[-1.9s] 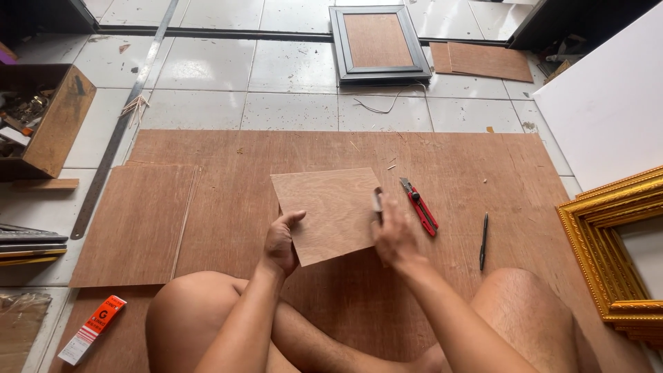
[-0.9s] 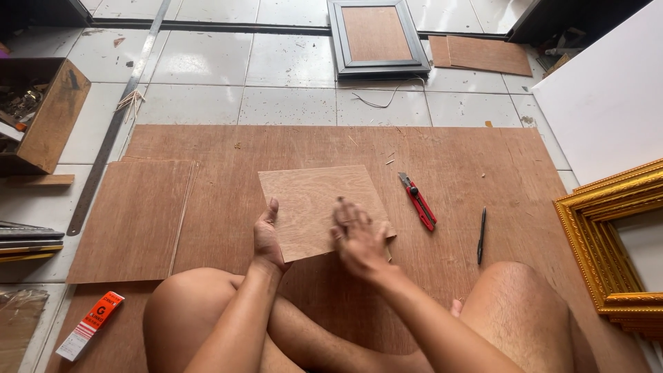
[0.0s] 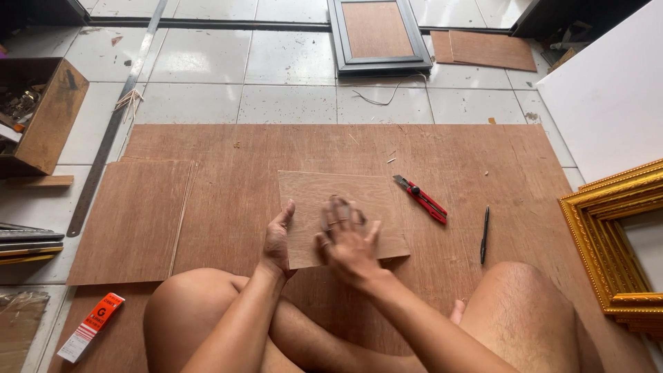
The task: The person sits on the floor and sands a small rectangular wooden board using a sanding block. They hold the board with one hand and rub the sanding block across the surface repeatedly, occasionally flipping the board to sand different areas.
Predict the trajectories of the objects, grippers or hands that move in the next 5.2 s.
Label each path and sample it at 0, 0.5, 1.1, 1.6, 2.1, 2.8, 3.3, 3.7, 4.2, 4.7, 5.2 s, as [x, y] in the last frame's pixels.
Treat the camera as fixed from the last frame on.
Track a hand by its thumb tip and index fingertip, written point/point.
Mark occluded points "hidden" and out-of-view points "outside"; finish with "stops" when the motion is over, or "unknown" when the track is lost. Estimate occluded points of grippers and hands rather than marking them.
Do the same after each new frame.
small rectangular plywood board: [342, 218] [337, 235] [335, 239] [338, 237] [339, 235] stops
folded dark sandpaper: [340, 216] [382, 205] [362, 201] [372, 194] [374, 196] [370, 196] [375, 190] [316, 210] [314, 223] [333, 210] [371, 212]
left hand: [295, 197]/[308, 196] [287, 189]/[298, 185] [278, 192]/[293, 180] [272, 189]/[299, 186] [273, 190]/[300, 190] [272, 189]/[299, 191] [273, 190]/[303, 188] [274, 192]/[295, 180] [272, 193]/[300, 191] [272, 194]/[299, 192] [266, 196]/[297, 193]
right hand: [315, 232]/[324, 205] [358, 208]/[367, 191] [339, 202]/[353, 185] [351, 193]/[367, 180] [354, 193]/[371, 180] [346, 197]/[362, 180] [360, 192]/[369, 175] [302, 228]/[304, 196] [296, 252]/[294, 219] [315, 231]/[316, 204] [350, 226]/[357, 206]

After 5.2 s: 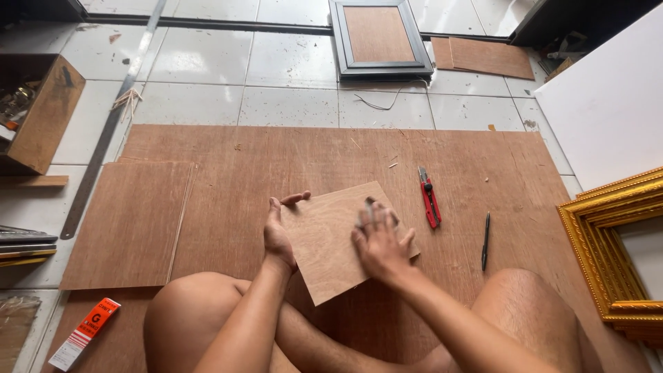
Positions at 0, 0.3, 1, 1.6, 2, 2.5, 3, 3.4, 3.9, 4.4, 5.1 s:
small rectangular plywood board: [347, 239] [333, 226] [332, 225] [326, 216] [329, 206] [336, 206] [338, 206] [332, 208] [333, 209] [339, 230] [348, 237]
folded dark sandpaper: [374, 216] [345, 221] [373, 214] [355, 214] [315, 233] [338, 211] [311, 223] [354, 199] [376, 187] [341, 232] [382, 209]
left hand: [269, 198]/[300, 195] [252, 203]/[281, 196] [248, 208]/[277, 200] [240, 218]/[265, 209] [253, 228]/[267, 222] [261, 229]/[277, 221] [259, 227]/[278, 223] [258, 227]/[277, 222] [259, 224]/[280, 220] [257, 202]/[286, 202] [276, 194]/[298, 194]
right hand: [352, 229]/[359, 209] [332, 238]/[330, 216] [357, 224]/[358, 207] [344, 254]/[341, 212] [302, 262]/[288, 239] [316, 245]/[303, 217] [290, 269]/[271, 230] [338, 236]/[321, 198] [352, 225]/[351, 179] [320, 249]/[322, 221] [356, 213]/[369, 197]

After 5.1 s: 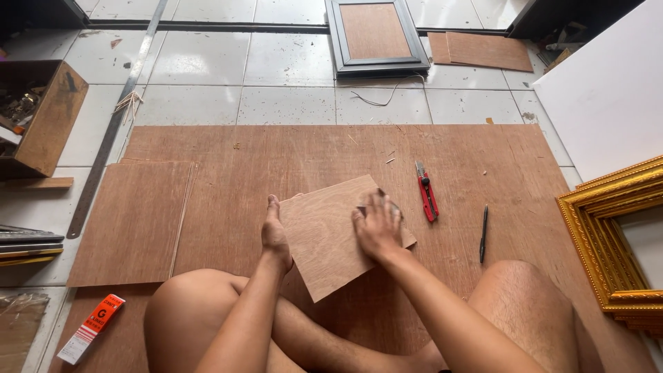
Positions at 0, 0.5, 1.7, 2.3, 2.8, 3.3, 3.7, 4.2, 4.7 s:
small rectangular plywood board: [345, 235] [343, 230] [351, 214] [352, 214] [357, 212] [353, 213] [346, 227] [329, 219] [328, 221]
folded dark sandpaper: [379, 207] [361, 189] [337, 175] [331, 176] [295, 195] [319, 180] [320, 211] [303, 210] [298, 191]
left hand: [272, 195]/[294, 194] [307, 205]/[304, 210] [318, 201]/[317, 211] [316, 203]/[314, 214] [316, 210]/[314, 214] [312, 206]/[313, 212] [278, 194]/[294, 209] [269, 186]/[278, 172] [242, 192]/[272, 174]
right hand: [352, 211]/[366, 195] [337, 194]/[347, 175] [323, 176]/[317, 171] [319, 180]/[312, 165] [282, 215]/[269, 201] [315, 205]/[305, 178] [308, 246]/[298, 217] [292, 246]/[281, 218] [271, 215]/[262, 190]

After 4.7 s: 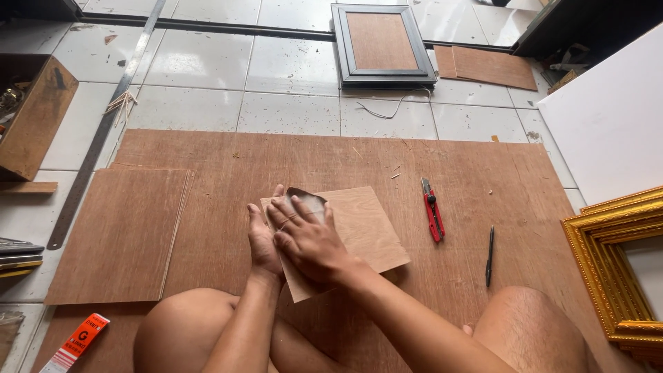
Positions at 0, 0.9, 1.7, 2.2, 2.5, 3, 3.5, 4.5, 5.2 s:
small rectangular plywood board: [335, 239] [329, 239] [330, 226] [316, 228] [309, 224] [349, 214] [365, 266] [272, 223] [255, 216]
folded dark sandpaper: [305, 207] [364, 202] [306, 225] [382, 236] [402, 264] [443, 227] [455, 227] [395, 217] [310, 173]
left hand: [246, 206]/[277, 187] [267, 194]/[281, 178] [271, 204]/[290, 202] [267, 205]/[256, 191] [251, 214]/[232, 204] [325, 211]/[322, 198] [361, 308]/[368, 316] [311, 222]/[296, 212] [305, 233]/[289, 195]
right hand: [276, 232]/[266, 204] [325, 198]/[342, 182] [273, 266]/[278, 222] [368, 262]/[368, 229] [408, 262]/[394, 247] [451, 230]/[452, 225] [461, 232]/[452, 225] [395, 247]/[391, 231] [295, 192]/[302, 169]

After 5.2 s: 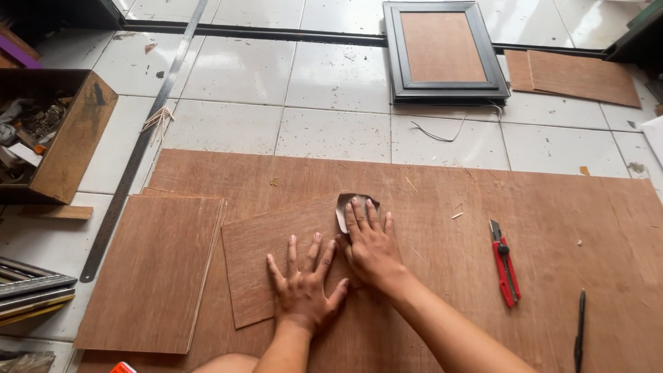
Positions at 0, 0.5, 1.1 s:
folded dark sandpaper: [356, 212] [373, 259] [360, 219]
right hand: [339, 235]/[348, 205] [361, 291]/[364, 253] [349, 246]/[351, 213]

